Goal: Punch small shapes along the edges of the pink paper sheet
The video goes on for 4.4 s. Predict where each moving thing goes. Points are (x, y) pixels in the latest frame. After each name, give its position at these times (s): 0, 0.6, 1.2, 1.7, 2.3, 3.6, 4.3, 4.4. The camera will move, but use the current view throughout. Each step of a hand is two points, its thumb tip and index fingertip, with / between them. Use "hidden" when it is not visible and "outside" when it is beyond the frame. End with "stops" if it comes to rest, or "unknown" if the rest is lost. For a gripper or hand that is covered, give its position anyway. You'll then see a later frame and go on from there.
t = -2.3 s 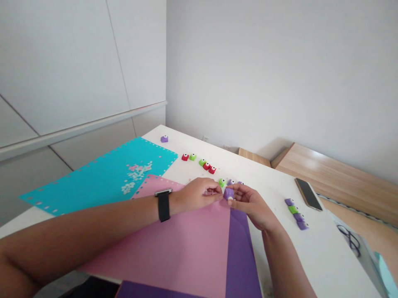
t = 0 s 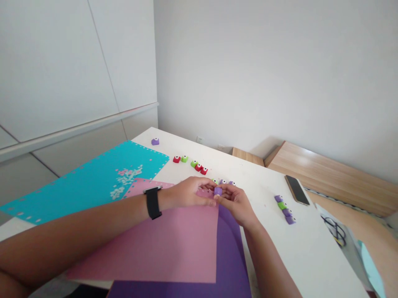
pink paper sheet: (159, 237) (159, 238) (160, 238) (161, 237) (161, 236) (161, 236) (157, 226) (157, 229)
purple craft punch: (218, 191) (219, 191) (239, 184) (243, 183) (239, 189) (204, 174) stops
left hand: (216, 206)/(221, 189) (215, 201)/(218, 190) (208, 200)/(212, 193) (207, 204)/(214, 196) (186, 166)/(189, 159) (170, 178)/(174, 163) (135, 190)/(146, 178) (137, 188)/(138, 182)
right hand: (216, 198)/(215, 190) (218, 194)/(217, 190) (240, 180)/(240, 183) (245, 180)/(242, 184) (239, 189)/(240, 187) (212, 179)/(213, 169) (288, 201)/(291, 200) (281, 198)/(285, 196)

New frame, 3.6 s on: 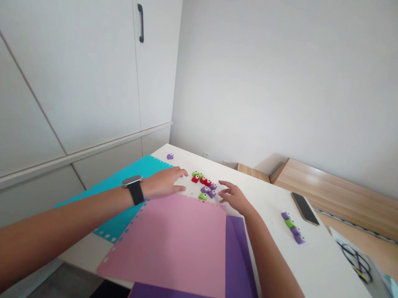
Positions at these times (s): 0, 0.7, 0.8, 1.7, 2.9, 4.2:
pink paper sheet: (174, 244) (170, 235) (171, 236) (186, 247) (186, 253) (186, 258)
purple craft punch: (285, 216) (285, 216) (285, 216) (252, 213) (229, 207) (226, 208)
left hand: (184, 188)/(188, 176) (154, 198)/(163, 188) (157, 196)/(157, 191) (156, 210)/(149, 211) (218, 207)/(214, 208) (221, 204)/(217, 207)
right hand: (221, 192)/(221, 182) (295, 217)/(299, 217) (288, 214)/(292, 213) (254, 211)/(247, 212) (227, 210)/(225, 201) (224, 215)/(225, 204)

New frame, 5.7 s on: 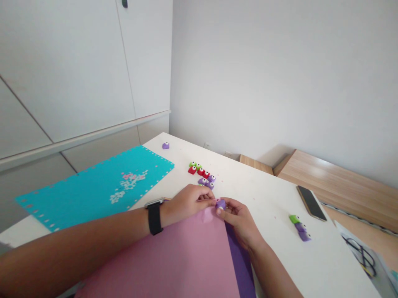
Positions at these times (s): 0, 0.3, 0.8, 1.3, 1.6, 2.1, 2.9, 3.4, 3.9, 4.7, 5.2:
purple craft punch: (221, 204) (220, 205) (221, 206) (221, 208) (221, 207) (222, 207) (224, 204) (243, 194) (239, 194) stops
right hand: (218, 213)/(217, 203) (218, 212)/(216, 205) (220, 212)/(215, 200) (218, 217)/(217, 210) (219, 215)/(217, 205) (219, 213)/(216, 206) (224, 206)/(221, 201) (240, 194)/(239, 192) (237, 196)/(240, 191) (292, 215)/(299, 215) (297, 219)/(295, 212)

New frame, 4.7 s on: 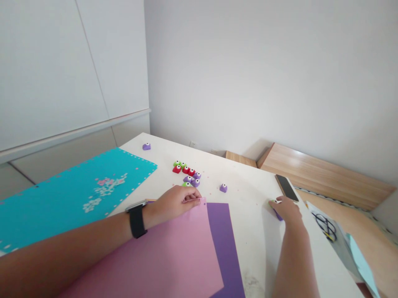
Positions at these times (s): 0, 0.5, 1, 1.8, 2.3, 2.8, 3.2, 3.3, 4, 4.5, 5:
green craft punch: (273, 203) (274, 203) (216, 195) (209, 201) (208, 202) (204, 200) stops
right hand: (271, 201)/(277, 200) (275, 204)/(274, 199) (218, 201)/(217, 191) (211, 209)/(210, 199) (209, 211)/(209, 199) (203, 210)/(206, 197) (201, 211)/(205, 202) stops

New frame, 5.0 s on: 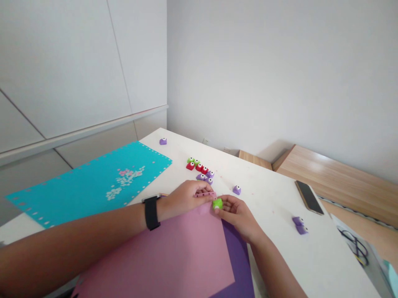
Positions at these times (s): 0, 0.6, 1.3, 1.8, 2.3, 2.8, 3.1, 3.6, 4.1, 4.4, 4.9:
green craft punch: (218, 204) (216, 203) (259, 187) (249, 193) stops
purple craft punch: (298, 220) (298, 220) (298, 220) (298, 220) (297, 218) (297, 216) (267, 188) (226, 204) (223, 205) stops
left hand: (215, 198)/(214, 197) (215, 197)/(214, 196) (214, 196)/(213, 195) (212, 202)/(213, 197) (214, 200)/(212, 200) (212, 203)/(213, 195) (215, 201)/(209, 202) (216, 199)/(208, 201) stops
right hand: (216, 213)/(215, 203) (213, 206)/(213, 203) (256, 188)/(256, 186) (246, 194)/(248, 191) (290, 205)/(298, 205) (295, 215)/(298, 216) (264, 192)/(265, 184) (224, 211)/(226, 197) (221, 211)/(223, 199) stops

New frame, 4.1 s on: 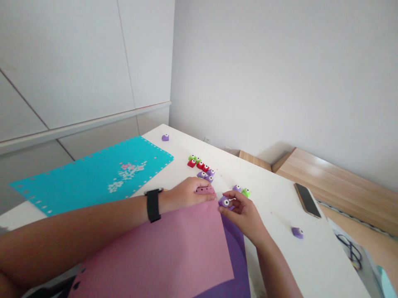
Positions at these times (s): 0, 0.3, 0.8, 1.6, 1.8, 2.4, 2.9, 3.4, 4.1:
right hand: (220, 209)/(223, 197) (219, 208)/(221, 197) (221, 208)/(221, 196) (218, 212)/(219, 202) (217, 213)/(218, 202) (216, 210)/(215, 201) (214, 205)/(213, 201) (220, 205)/(218, 197) (217, 205)/(214, 205)

